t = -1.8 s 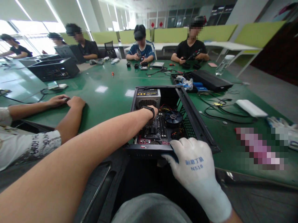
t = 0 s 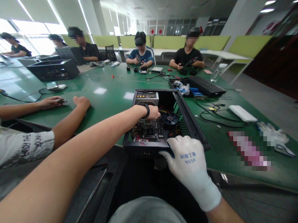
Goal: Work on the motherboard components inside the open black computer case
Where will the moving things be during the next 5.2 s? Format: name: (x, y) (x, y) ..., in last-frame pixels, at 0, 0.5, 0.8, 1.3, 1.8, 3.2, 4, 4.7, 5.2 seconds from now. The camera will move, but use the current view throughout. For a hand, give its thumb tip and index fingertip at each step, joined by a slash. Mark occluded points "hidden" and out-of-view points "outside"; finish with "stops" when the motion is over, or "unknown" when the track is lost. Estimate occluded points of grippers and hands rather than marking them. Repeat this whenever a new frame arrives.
open black computer case: (163, 121) (159, 96) (157, 88) (157, 93) (160, 112) (164, 122) stops
left hand: (159, 115)/(155, 112) (155, 85)/(152, 92) (147, 88)/(146, 97) (147, 85)/(145, 90) (152, 118)/(150, 112) (148, 126)/(150, 117) (147, 126)/(150, 118) (149, 127)/(150, 118) (151, 127)/(150, 118)
right hand: (164, 149)/(170, 145) (157, 103)/(163, 99) (157, 94)/(160, 89) (155, 102)/(161, 99) (160, 133)/(166, 129) (163, 151)/(168, 146) stops

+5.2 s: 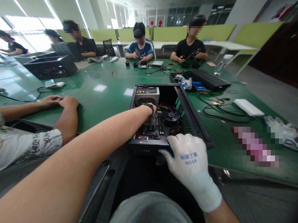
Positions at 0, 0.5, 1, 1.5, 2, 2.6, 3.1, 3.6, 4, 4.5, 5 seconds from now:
open black computer case: (165, 118) (165, 118) (164, 117) (159, 94) (158, 81) (161, 95) (164, 115) (166, 118) stops
right hand: (164, 148)/(170, 144) (164, 148)/(170, 143) (165, 148)/(170, 144) (157, 104)/(163, 100) (158, 87)/(161, 82) (157, 108)/(164, 104) (164, 142)/(170, 137) (166, 149)/(170, 145) stops

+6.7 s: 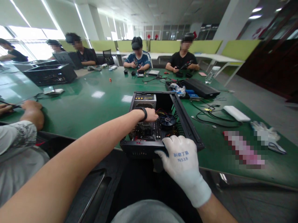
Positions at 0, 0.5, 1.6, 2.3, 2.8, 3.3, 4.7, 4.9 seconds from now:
open black computer case: (159, 122) (153, 97) (154, 101) (159, 120) stops
left hand: (159, 114)/(153, 113) (149, 88)/(149, 95) (148, 97)/(145, 94) (148, 122)/(150, 119) (143, 127)/(146, 120) stops
right hand: (159, 148)/(166, 145) (152, 104)/(157, 99) (151, 112)/(158, 109) (160, 148)/(165, 144) stops

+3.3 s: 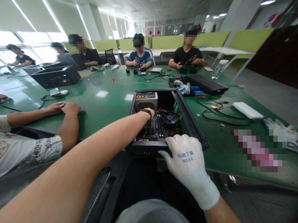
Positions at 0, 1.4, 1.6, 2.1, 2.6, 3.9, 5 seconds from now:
open black computer case: (163, 121) (163, 122) (163, 121) (163, 121) (163, 120) (155, 86) (158, 101)
left hand: (148, 127)/(150, 119) (147, 125)/(150, 119) (147, 125)/(150, 119) (148, 127)/(150, 121) (159, 118)/(154, 114) (142, 98)/(139, 105) (148, 101)/(147, 94)
right hand: (164, 149)/(169, 145) (164, 149)/(169, 145) (164, 150)/(169, 145) (164, 150)/(169, 145) (163, 149)/(169, 145) (156, 90)/(159, 86) (155, 115)/(162, 111)

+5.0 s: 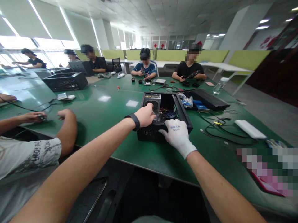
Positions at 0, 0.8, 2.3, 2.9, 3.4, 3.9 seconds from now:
open black computer case: (164, 115) (169, 134) stops
left hand: (155, 116)/(154, 108) (151, 137)/(154, 131) (152, 138)/(154, 129) stops
right hand: (160, 129)/(167, 125) (167, 166)/(174, 162) stops

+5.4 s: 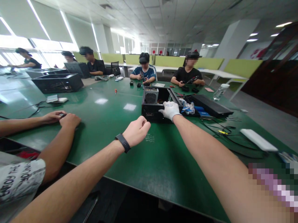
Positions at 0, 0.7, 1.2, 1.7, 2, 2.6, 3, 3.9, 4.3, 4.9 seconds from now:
open black computer case: (161, 104) (163, 114) (171, 140) (177, 155) stops
left hand: (148, 122)/(146, 127) (153, 111)/(150, 109) (162, 139)/(158, 131) (158, 152)/(156, 139) (157, 153)/(156, 140) (155, 152)/(155, 140) (157, 152)/(155, 141) (154, 154)/(154, 142) (157, 155)/(155, 141) (166, 146)/(160, 141)
right hand: (162, 110)/(165, 106) (161, 124)/(167, 120) (170, 166)/(178, 161) (178, 200)/(185, 194) (178, 200)/(186, 195) (178, 200)/(186, 194) (178, 200)/(185, 193) (178, 200)/(186, 193) (178, 201)/(186, 194) (178, 199)/(187, 196)

